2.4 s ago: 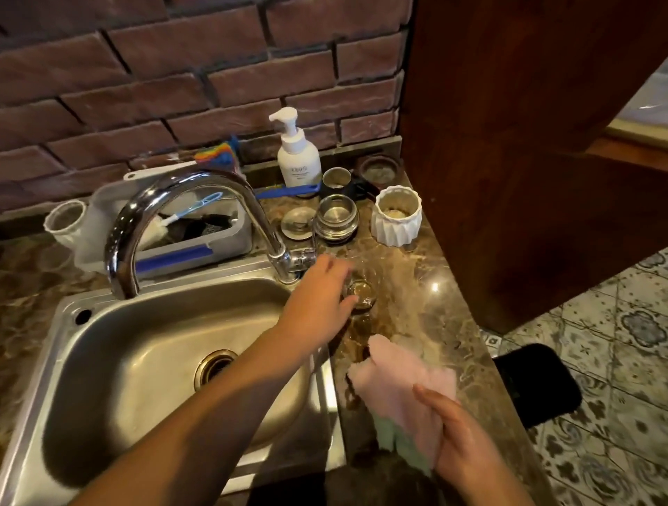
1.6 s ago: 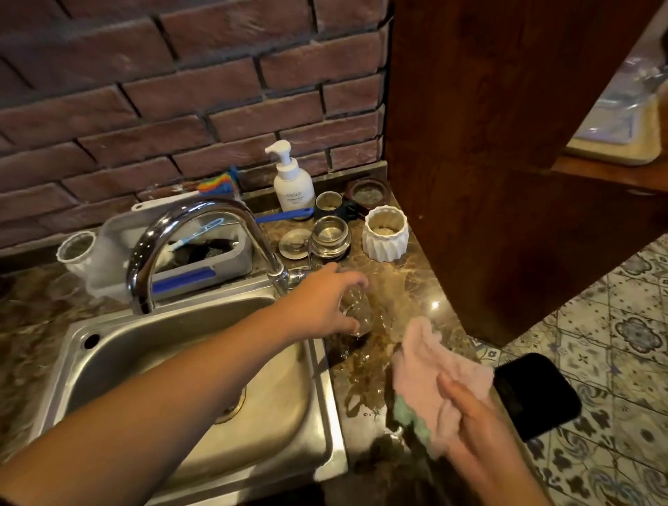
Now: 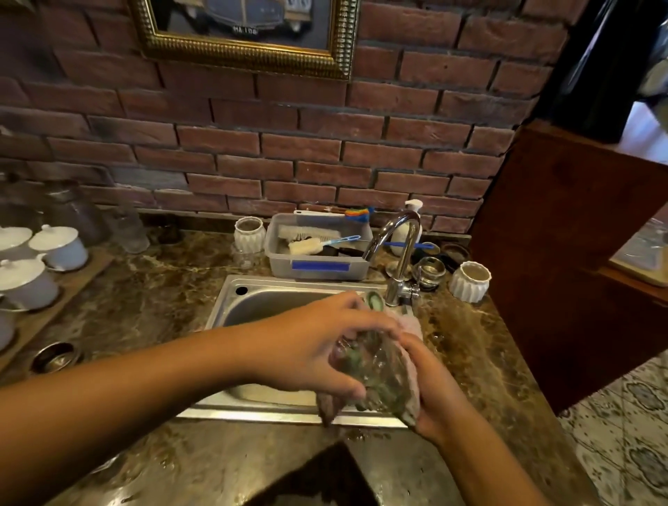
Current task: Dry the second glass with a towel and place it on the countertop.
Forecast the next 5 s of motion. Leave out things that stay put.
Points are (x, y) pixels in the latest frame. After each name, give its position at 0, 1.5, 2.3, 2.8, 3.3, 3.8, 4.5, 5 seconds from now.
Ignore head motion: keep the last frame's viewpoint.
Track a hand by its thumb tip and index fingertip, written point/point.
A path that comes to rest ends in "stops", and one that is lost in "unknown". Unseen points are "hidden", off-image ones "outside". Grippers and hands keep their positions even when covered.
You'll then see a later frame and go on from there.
pink and green towel: (395, 365) (394, 410) (365, 339) (380, 398) (368, 343) (392, 337) (363, 304) (335, 341)
clear drinking glass: (371, 365) (377, 372) (326, 345) (355, 369) (335, 334) (335, 333) (311, 357) (304, 366)
left hand: (373, 393)/(409, 330) (376, 397)/(417, 336) (338, 360)/(359, 311) (350, 375)/(391, 315) (367, 325)/(363, 292) (359, 360)/(343, 310) (306, 372)/(318, 336) (314, 351)/(319, 331)
right hand: (383, 327)/(351, 329) (385, 336)/(351, 352) (325, 370)/(335, 348) (363, 372)/(330, 378) (324, 382)/(350, 304) (359, 349)/(356, 327) (350, 327)/(340, 303) (308, 401)/(344, 276)

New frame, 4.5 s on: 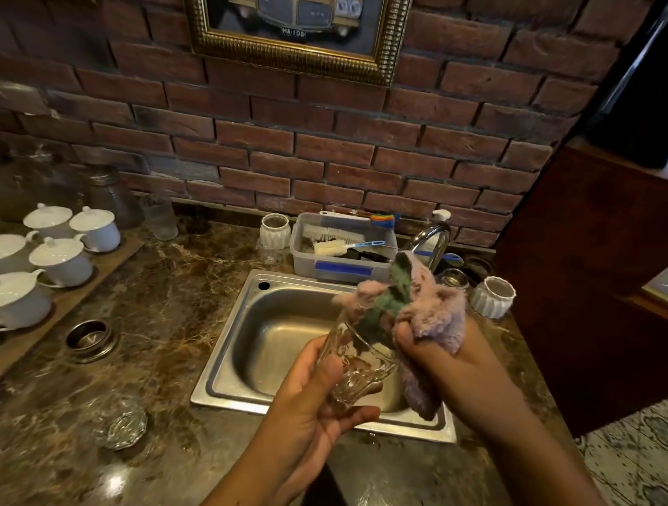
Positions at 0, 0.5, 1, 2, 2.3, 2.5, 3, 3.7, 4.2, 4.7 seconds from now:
pink and green towel: (412, 313) (377, 346) (381, 361) (380, 378) (371, 411) (391, 377) (370, 401) (375, 394) (371, 414) (410, 378)
clear drinking glass: (355, 360) (341, 367) (354, 362) (350, 372) (349, 381) (355, 368) (354, 372) (353, 377) (348, 383) (369, 379)
left hand: (355, 374)/(357, 340) (353, 354)/(355, 334) (336, 321)/(358, 335) (333, 341)/(348, 349) (346, 340)/(364, 354) (341, 338)/(357, 347) (336, 336)/(354, 352) (334, 340)/(356, 353) (347, 347)/(368, 362) (372, 366)/(381, 356)
right hand: (398, 334)/(388, 310) (346, 403)/(390, 283) (356, 379)/(352, 365) (349, 404)/(339, 379) (350, 429)/(325, 408) (357, 397)/(355, 373) (340, 420)/(320, 399) (349, 418)/(333, 396) (356, 426)/(340, 418) (379, 391)/(376, 384)

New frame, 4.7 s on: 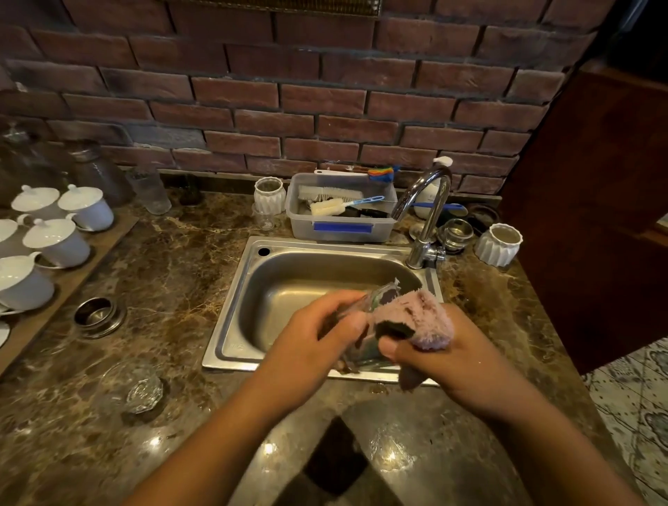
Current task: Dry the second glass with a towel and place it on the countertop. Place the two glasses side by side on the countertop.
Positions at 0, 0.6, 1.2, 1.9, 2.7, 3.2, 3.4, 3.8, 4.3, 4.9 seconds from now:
pink and green towel: (407, 323) (405, 305) (379, 346) (237, 378) (215, 378) (278, 395) (301, 398) (355, 419) (359, 377) (324, 370)
clear drinking glass: (365, 329) (347, 355) (320, 341) (206, 393) (196, 384) (202, 389) stops
left hand: (367, 315)/(378, 306) (363, 384)/(357, 328) (342, 380)/(320, 313) (223, 424)/(203, 373) (208, 411)/(196, 365) (207, 451)/(192, 417) (255, 388)/(256, 368) (354, 366)/(361, 354) (354, 343)/(351, 344) (368, 308)/(370, 315)
right hand: (375, 339)/(371, 332) (404, 302)/(390, 292) (350, 355)/(347, 328) (226, 393)/(216, 369) (200, 386)/(198, 360) (271, 374)/(282, 361) (296, 389)/(301, 362) (366, 406)/(342, 370) (403, 354)/(378, 335) (347, 365)/(345, 327)

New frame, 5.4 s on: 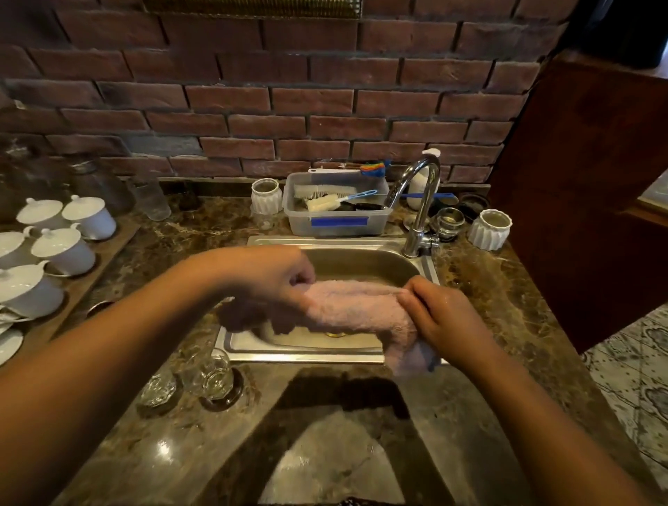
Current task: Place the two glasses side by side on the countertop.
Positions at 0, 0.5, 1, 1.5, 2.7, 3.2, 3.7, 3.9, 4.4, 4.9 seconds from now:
pink and green towel: (350, 313) (361, 413) (353, 426) (385, 419) (369, 421) (367, 415) (399, 407) stops
clear drinking glass: (211, 376) (211, 376) (211, 376) (211, 376) (211, 376) (211, 376) (211, 376) (211, 376) (204, 374) (151, 382)
clear drinking glass: (155, 386) (155, 386) (155, 386) (155, 386) (155, 386) (155, 386) (155, 386) (158, 384) (166, 378) (89, 410)
left hand: (314, 311)/(309, 302) (295, 416)/(292, 411) (279, 412)/(283, 405) (366, 386)/(362, 378) (363, 442)/(350, 395) (344, 427)/(349, 392) (164, 401)/(177, 378) (145, 395)/(160, 354) (148, 403)/(173, 350) (83, 424)/(90, 374)
right hand: (397, 294)/(398, 299) (418, 380)/(435, 394) (352, 449)/(349, 404) (391, 393)/(380, 384) (391, 433)/(390, 390) (378, 418)/(381, 392) (233, 392)/(248, 369) (180, 397)/(195, 349) (187, 398)/(183, 346) (129, 411)/(124, 361)

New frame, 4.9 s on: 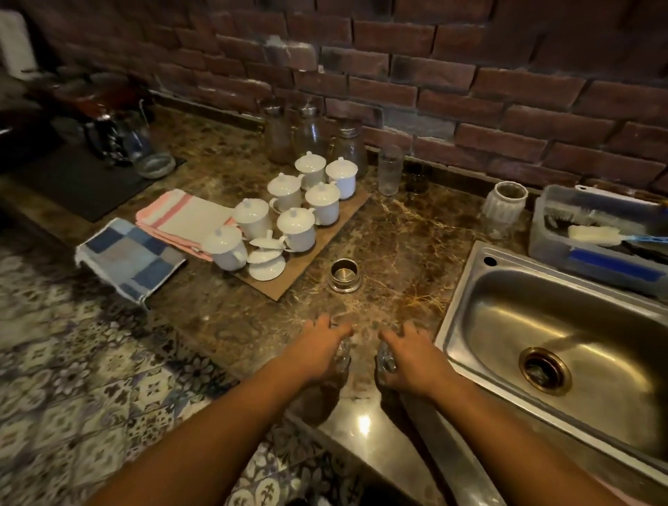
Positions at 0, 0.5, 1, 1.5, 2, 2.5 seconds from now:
clear drinking glass: (388, 357) (270, 338) (223, 333) (233, 309) (229, 305) (231, 301)
clear drinking glass: (339, 355) (202, 342) (167, 311) (189, 290) (202, 292) (209, 291)
left hand: (345, 370)/(352, 328) (196, 359)/(209, 318) (147, 332)/(172, 299) (177, 295)/(200, 273) (185, 295)/(213, 279) (189, 294)/(219, 278)
right hand: (378, 378)/(376, 329) (255, 360)/(257, 317) (197, 350)/(213, 307) (207, 318)/(227, 283) (208, 308)/(229, 278) (208, 305)/(229, 274)

